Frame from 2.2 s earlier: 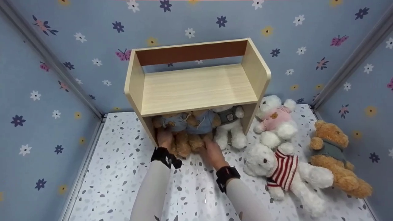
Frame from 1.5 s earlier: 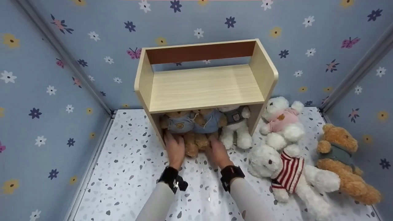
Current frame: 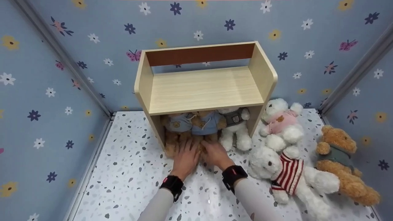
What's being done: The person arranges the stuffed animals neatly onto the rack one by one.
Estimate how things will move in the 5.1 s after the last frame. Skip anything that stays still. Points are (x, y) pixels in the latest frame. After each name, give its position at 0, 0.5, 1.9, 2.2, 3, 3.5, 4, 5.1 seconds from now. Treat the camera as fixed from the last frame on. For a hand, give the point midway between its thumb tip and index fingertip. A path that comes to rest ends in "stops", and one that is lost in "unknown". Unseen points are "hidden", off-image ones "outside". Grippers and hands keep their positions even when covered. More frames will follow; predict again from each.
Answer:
left hand: (193, 141) (195, 143) (190, 141) (188, 139) (192, 140) (193, 143) (183, 150) (174, 157)
right hand: (197, 142) (213, 115) (209, 109) (208, 108) (210, 142) (215, 138) (222, 146) (278, 152)

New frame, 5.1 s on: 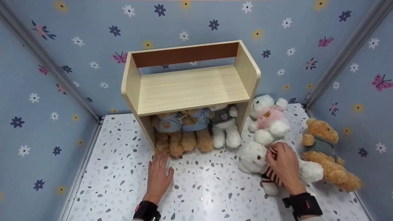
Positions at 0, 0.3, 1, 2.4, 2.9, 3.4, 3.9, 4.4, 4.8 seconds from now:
white teddy bear in red striped sweater: (274, 170) (274, 170) (276, 168) (261, 166) (249, 162) (239, 158) (232, 157) (223, 155) (217, 151)
left hand: (165, 158) (164, 158) (164, 158) (170, 158) (186, 157) (209, 161) (217, 159) (213, 158) (208, 157)
right hand: (265, 146) (277, 146) (272, 159) (263, 149) (253, 146) (244, 143) (236, 148) (229, 151) (225, 159)

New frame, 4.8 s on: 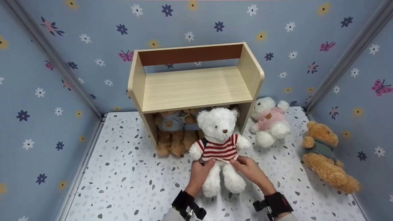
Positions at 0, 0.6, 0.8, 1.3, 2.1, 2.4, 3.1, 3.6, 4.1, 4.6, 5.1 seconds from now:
white teddy bear in red striped sweater: (219, 150) (220, 145) (222, 142) (224, 126) (223, 113) (226, 117) (229, 81) (223, 64) (223, 60) (225, 62) (226, 62)
left hand: (209, 156) (210, 149) (210, 147) (211, 128) (212, 117) (215, 121) (203, 123) (182, 147) (180, 152) (190, 140) (214, 94)
right hand: (227, 158) (227, 144) (226, 141) (229, 125) (235, 117) (230, 111) (233, 76) (230, 58) (234, 58) (230, 86) (240, 89)

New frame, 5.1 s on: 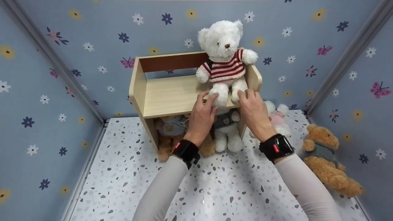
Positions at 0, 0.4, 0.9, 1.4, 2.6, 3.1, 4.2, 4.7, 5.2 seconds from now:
brown teddy bear in dark green sweater: (324, 157) (324, 157) (324, 157) (324, 157) (324, 156) (325, 159) (330, 148) (321, 142) (306, 139)
left hand: (213, 98) (208, 92) (210, 106) (196, 138) (172, 156) (171, 157) (174, 153) (177, 153) (184, 151)
right hand: (239, 93) (232, 89) (239, 100) (274, 119) (317, 151) (316, 158) (322, 151) (313, 145) (300, 144)

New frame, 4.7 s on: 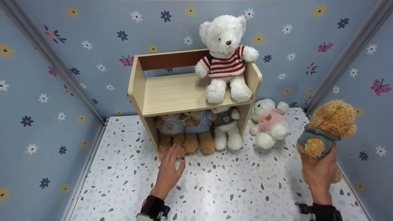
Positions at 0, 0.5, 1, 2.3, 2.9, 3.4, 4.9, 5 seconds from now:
brown teddy bear in dark green sweater: (321, 140) (306, 137) (282, 137) (228, 148) (224, 153) (223, 153) (199, 115) (195, 108)
left hand: (177, 151) (184, 149) (200, 147) (215, 145) (204, 142) (201, 141) (181, 119) (178, 112)
right hand: (313, 143) (300, 142) (280, 140) (233, 151) (247, 138) (233, 142) (247, 139) (249, 139)

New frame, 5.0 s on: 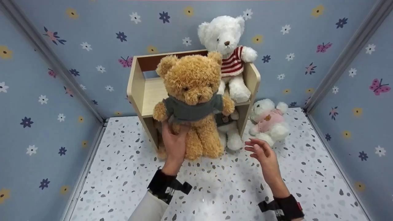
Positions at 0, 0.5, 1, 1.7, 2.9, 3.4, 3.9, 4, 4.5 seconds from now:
brown teddy bear in dark green sweater: (193, 109) (176, 73) (184, 63) (187, 65) stops
left hand: (177, 113) (161, 82) (168, 71) (174, 75) (190, 90) (176, 92) stops
right hand: (248, 140) (247, 143) (248, 147) (249, 147) (199, 102) (204, 94) (202, 92) (202, 93) (197, 93)

